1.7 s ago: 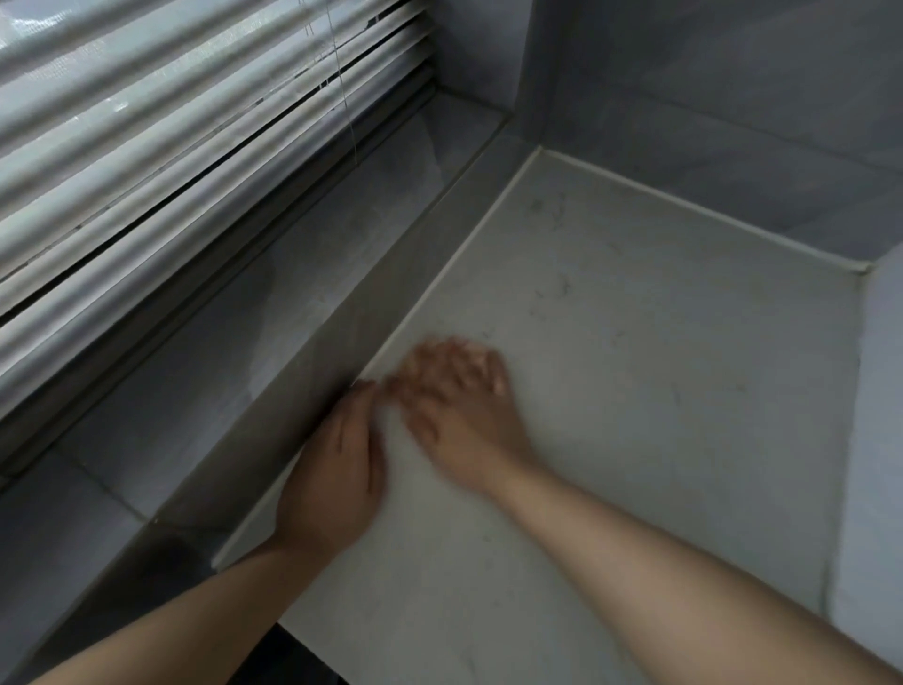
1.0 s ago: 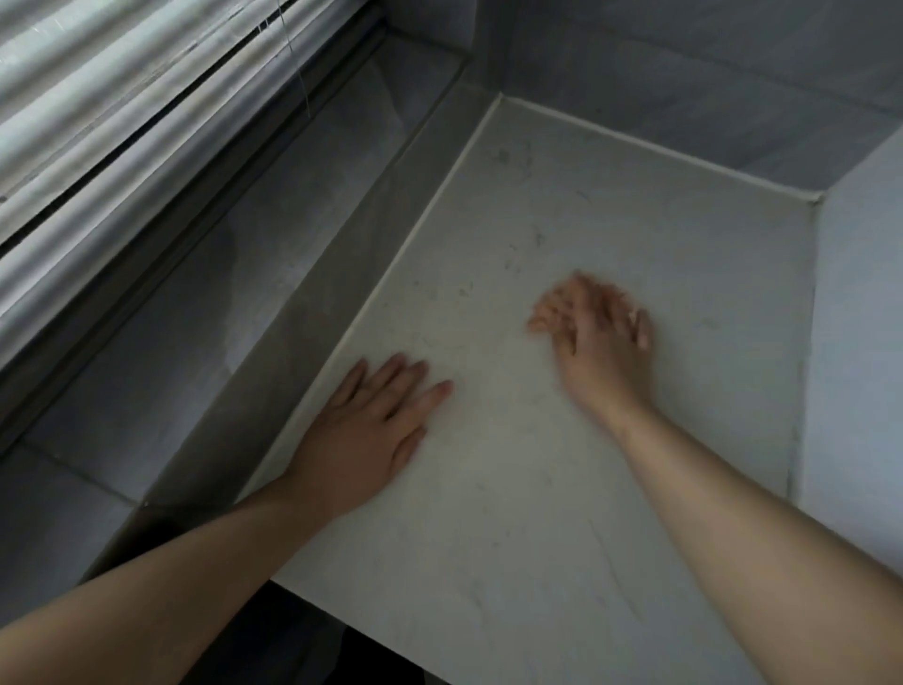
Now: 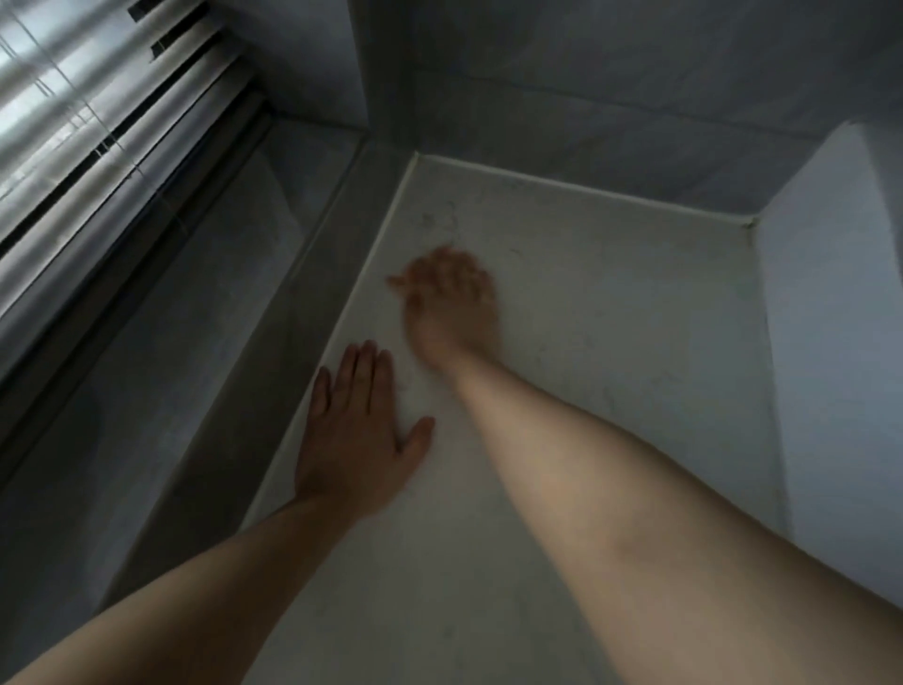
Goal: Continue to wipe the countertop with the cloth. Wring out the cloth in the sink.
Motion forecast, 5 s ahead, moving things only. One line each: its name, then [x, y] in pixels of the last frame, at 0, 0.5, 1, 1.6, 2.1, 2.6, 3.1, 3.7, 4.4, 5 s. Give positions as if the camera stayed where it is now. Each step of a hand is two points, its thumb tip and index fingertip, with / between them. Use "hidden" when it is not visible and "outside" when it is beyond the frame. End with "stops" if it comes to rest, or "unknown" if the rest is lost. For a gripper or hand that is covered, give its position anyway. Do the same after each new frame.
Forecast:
pink patterned cloth: [435, 275] [446, 209] [688, 265] [544, 334] [461, 422] [674, 498] [621, 567] [715, 612] outside outside
left hand: [421, 419]/[374, 365] [418, 420]/[374, 365] [423, 408]/[369, 369] [420, 417]/[371, 366] [371, 424]/[357, 402] [348, 539]/[336, 481] [326, 651]/[327, 571] [344, 672]/[337, 589] outside/[801, 654] outside
right hand: [409, 286]/[410, 257] [449, 213]/[452, 185] [690, 278]/[705, 262] [558, 353]/[546, 322] [444, 455]/[446, 417] [626, 531]/[648, 491] [615, 610]/[631, 553] [704, 652]/[713, 575] outside outside

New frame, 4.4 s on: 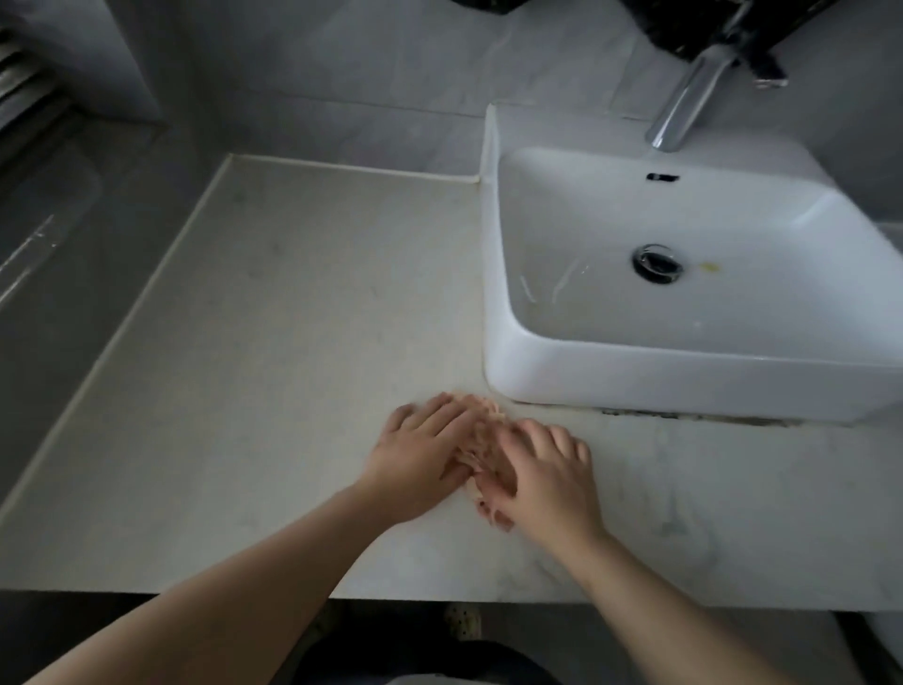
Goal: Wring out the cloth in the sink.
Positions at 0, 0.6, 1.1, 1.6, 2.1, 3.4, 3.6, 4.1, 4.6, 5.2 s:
pink patterned cloth: [481, 445] [565, 342] [603, 173] [628, 151] [637, 148] [620, 206] [622, 199] [648, 134] [655, 143] [637, 137]
left hand: [478, 458]/[476, 398] [547, 312]/[545, 304] [611, 219]/[631, 186] [642, 198]/[644, 197] [609, 143]/[606, 140] [598, 185]/[595, 190] [598, 183]/[594, 183] [634, 115]/[643, 118] [646, 138]/[643, 134] [649, 81]/[634, 91]
right hand: [484, 476]/[500, 440] [559, 312]/[576, 294] [644, 176]/[631, 156] [642, 156]/[639, 114] [623, 181]/[654, 168] [617, 229]/[628, 229] [611, 223]/[627, 214] [670, 122]/[658, 111] [678, 128]/[687, 96] [706, 92]/[697, 87]

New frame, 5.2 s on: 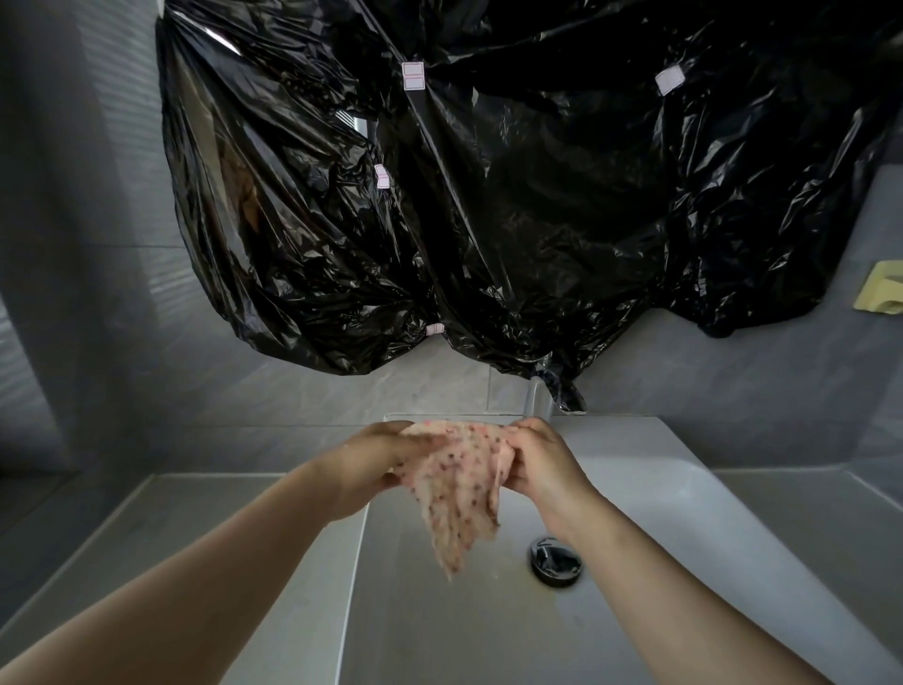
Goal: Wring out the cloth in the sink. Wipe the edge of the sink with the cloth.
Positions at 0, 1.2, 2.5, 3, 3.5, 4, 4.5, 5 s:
pink patterned cloth: [457, 480] [416, 435] [485, 427] [478, 425] [553, 461] [592, 433] [584, 430] [584, 434]
left hand: [448, 444]/[450, 442] [412, 470]/[397, 464] [406, 467]/[382, 466] [403, 463]/[405, 434] [486, 481]/[486, 430] [527, 482]/[513, 429] [534, 487]/[511, 431] [531, 490]/[509, 435]
right hand: [509, 437]/[498, 436] [398, 437]/[393, 416] [475, 430]/[482, 412] [472, 432]/[478, 419] [546, 462]/[546, 453] [558, 429]/[551, 408] [541, 438]/[539, 408] [548, 441]/[549, 408]

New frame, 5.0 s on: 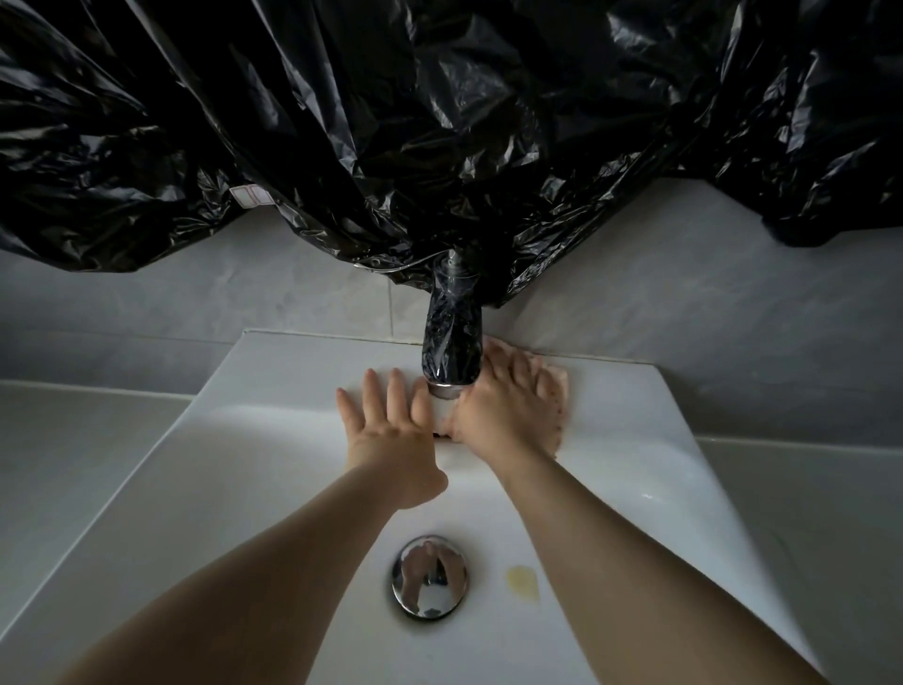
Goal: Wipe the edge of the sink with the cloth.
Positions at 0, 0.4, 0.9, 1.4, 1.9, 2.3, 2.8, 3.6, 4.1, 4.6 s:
pink patterned cloth: [529, 384] [622, 393] [654, 415] [649, 412] [674, 437] [703, 459] [708, 444] [700, 491] [727, 532] [696, 484]
left hand: [428, 461]/[414, 376] [424, 461]/[416, 376] [439, 498]/[444, 414] [582, 414]/[584, 384] [614, 406]/[598, 375] [636, 409]/[613, 368] [645, 413]/[614, 373] [681, 529]/[659, 468] [669, 541]/[653, 486] [666, 542]/[654, 487]
right hand: [470, 390]/[486, 339] [547, 389]/[560, 350] [602, 396]/[609, 368] [650, 419]/[641, 385] [672, 413]/[651, 414] [701, 438]/[654, 424] [700, 441]/[662, 443] [703, 486]/[681, 448] [746, 517]/[680, 479] [669, 478]/[677, 468]

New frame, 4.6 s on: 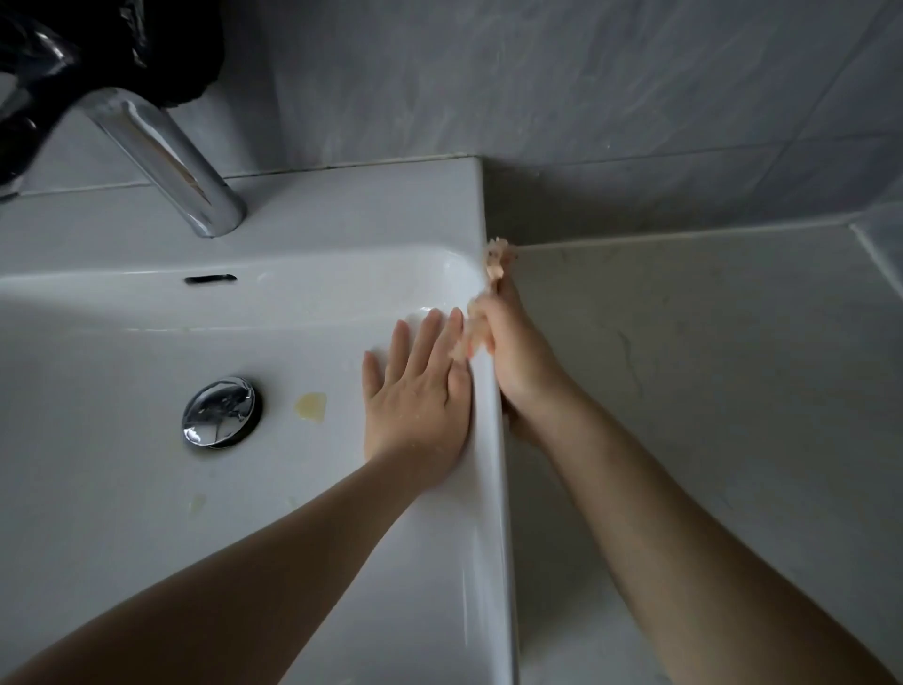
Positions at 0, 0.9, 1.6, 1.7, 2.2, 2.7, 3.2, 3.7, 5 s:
pink patterned cloth: [491, 290] [495, 339] [497, 384] [502, 410] [518, 600] [514, 606] [492, 573] [493, 637] outside
left hand: [451, 353]/[447, 300] [456, 352]/[457, 305] [502, 427]/[495, 390] [509, 441]/[493, 392] [497, 423]/[486, 391] [459, 610]/[457, 619] outside outside/[337, 672] outside
right hand: [467, 288]/[463, 275] [489, 310]/[424, 330] [473, 421]/[451, 372] [475, 421]/[444, 381] [493, 609]/[457, 497] [480, 621]/[501, 484] [469, 609]/[471, 482] [469, 642]/[459, 581] [309, 681]/outside

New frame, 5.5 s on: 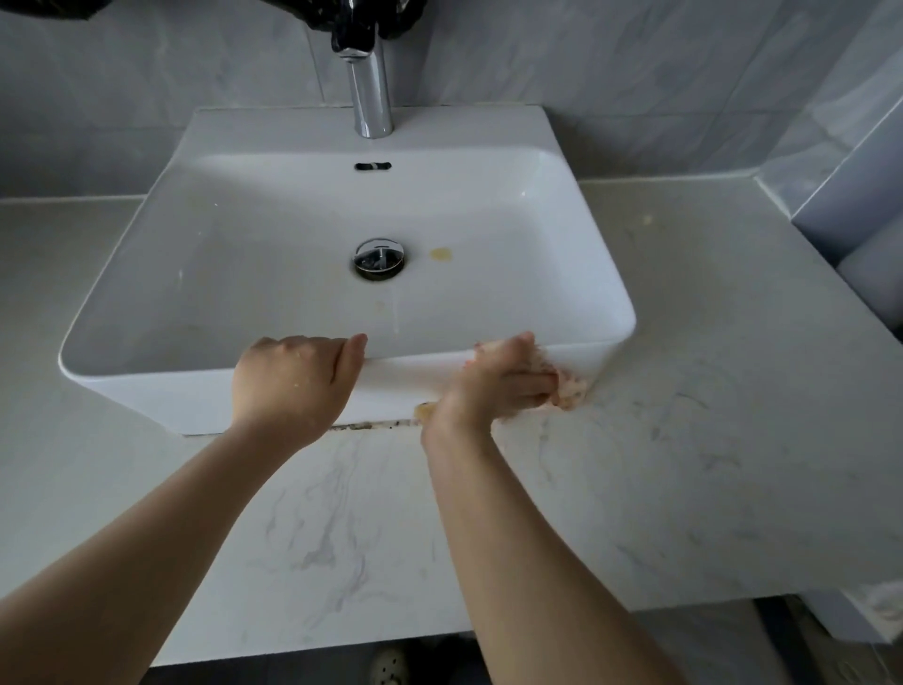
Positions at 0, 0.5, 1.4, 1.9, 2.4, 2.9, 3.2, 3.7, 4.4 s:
pink patterned cloth: [536, 381] [496, 383] [570, 382] [429, 396] [340, 406] [395, 403] [405, 396] [266, 415] [349, 409]
left hand: [359, 334]/[330, 389] [350, 335]/[316, 388] [247, 345]/[208, 392] [244, 347]/[207, 398] [194, 353]/[160, 402] [149, 360]/[165, 384] [108, 358]/[141, 377] [104, 366]/[144, 374] [50, 381]/[107, 350]
right hand: [525, 343]/[544, 379] [457, 335]/[506, 384] [596, 318]/[608, 333] [473, 335]/[475, 356] [312, 333]/[344, 366] [336, 341]/[369, 365] [401, 337]/[394, 352] [299, 336]/[320, 364] [324, 335]/[348, 366]

